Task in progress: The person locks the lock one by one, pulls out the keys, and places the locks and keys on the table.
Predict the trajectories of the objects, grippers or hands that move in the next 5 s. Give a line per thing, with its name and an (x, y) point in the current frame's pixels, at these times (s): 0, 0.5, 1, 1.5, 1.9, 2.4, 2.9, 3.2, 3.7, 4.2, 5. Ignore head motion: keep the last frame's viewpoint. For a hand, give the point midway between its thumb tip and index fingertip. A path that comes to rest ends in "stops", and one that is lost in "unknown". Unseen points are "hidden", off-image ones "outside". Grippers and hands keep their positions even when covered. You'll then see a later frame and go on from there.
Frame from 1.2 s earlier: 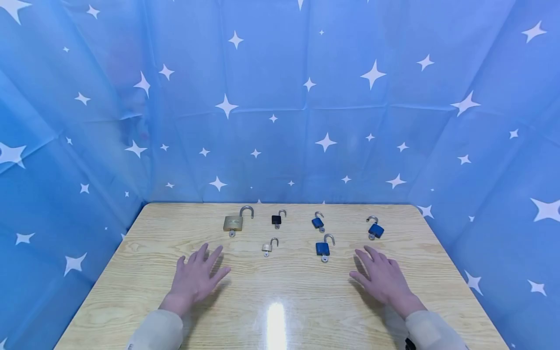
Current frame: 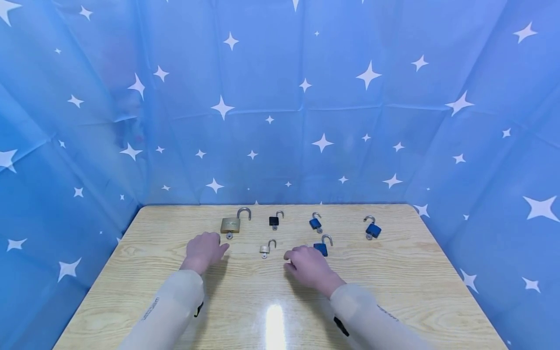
large brass padlock: (230, 225) (230, 225) (230, 225) (234, 223) (236, 226) (239, 232) (249, 236) (262, 245) (275, 259) (282, 265) (281, 269)
silver key of the large brass padlock: (229, 236) hidden hidden hidden (236, 238) (238, 244) (247, 250) (261, 260) (275, 275) (281, 282) (279, 286)
left hand: (229, 250) (231, 235) (237, 228) (236, 228) (240, 231) (241, 236) (252, 236) (266, 245) (281, 260) (288, 265) (287, 266)
right hand: (292, 264) (262, 272) (256, 273) (260, 270) (261, 271) (268, 270) (286, 268) (300, 262) (317, 251) (308, 240) (304, 242)

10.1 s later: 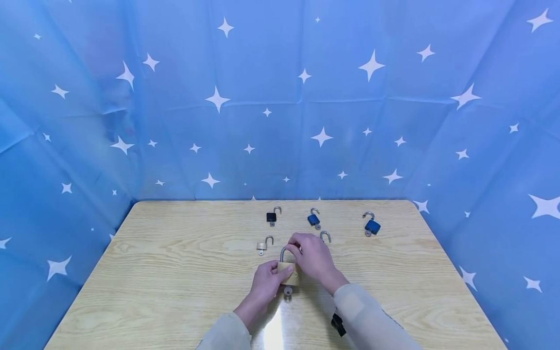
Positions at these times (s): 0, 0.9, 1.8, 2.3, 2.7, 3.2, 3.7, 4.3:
large brass padlock: (288, 272) (277, 258) (273, 254) (271, 255) (268, 255) (260, 253) (247, 255) (237, 261)
silver key of the large brass padlock: (288, 290) (276, 275) (272, 271) (270, 272) (267, 272) (259, 278) (251, 286) (245, 288)
left hand: (298, 268) (286, 254) (281, 251) (280, 251) (276, 251) (268, 250) (253, 250) (243, 258)
right hand: (294, 248) (300, 270) (278, 271) (276, 272) (273, 273) (265, 284) (258, 293) (251, 296)

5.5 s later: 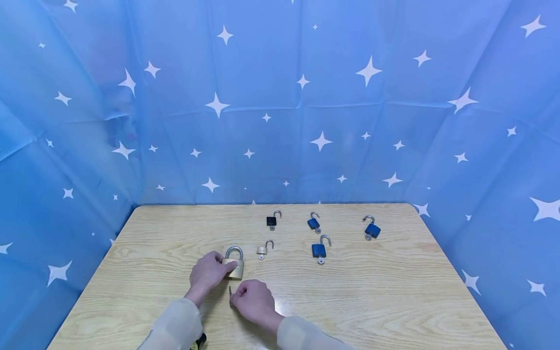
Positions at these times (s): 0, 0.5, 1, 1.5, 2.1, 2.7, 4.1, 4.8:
small brass padlock with key: (262, 250) (262, 250) (262, 250) (262, 250) (262, 250) (262, 250) (271, 251) (274, 254)
left hand: (236, 265) (235, 265) (234, 264) (232, 258) (251, 252) (269, 250) (270, 256) (276, 259)
right hand: (240, 301) (239, 298) (240, 297) (242, 298) (279, 280) (311, 264) stops

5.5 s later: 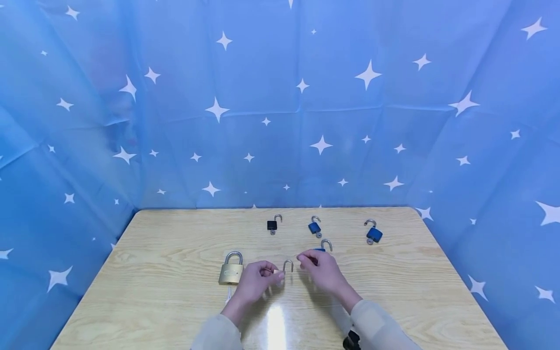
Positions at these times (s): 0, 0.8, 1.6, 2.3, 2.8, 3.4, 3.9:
left hand: (288, 274) (295, 281) stops
right hand: (305, 258) (297, 263) (294, 263) (293, 265) (294, 268) stops

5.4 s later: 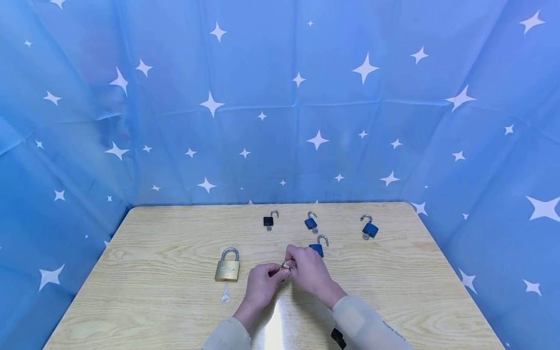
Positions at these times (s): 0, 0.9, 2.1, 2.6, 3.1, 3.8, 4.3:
small brass padlock with key: (284, 271) (281, 270) (285, 273) (284, 272) (277, 264) stops
left hand: (296, 273) (293, 272) (297, 275) (296, 274) (289, 265) (289, 261) (287, 261)
right hand: (296, 264) (293, 266) (294, 265) (291, 263) (296, 267) (284, 274) (283, 270)

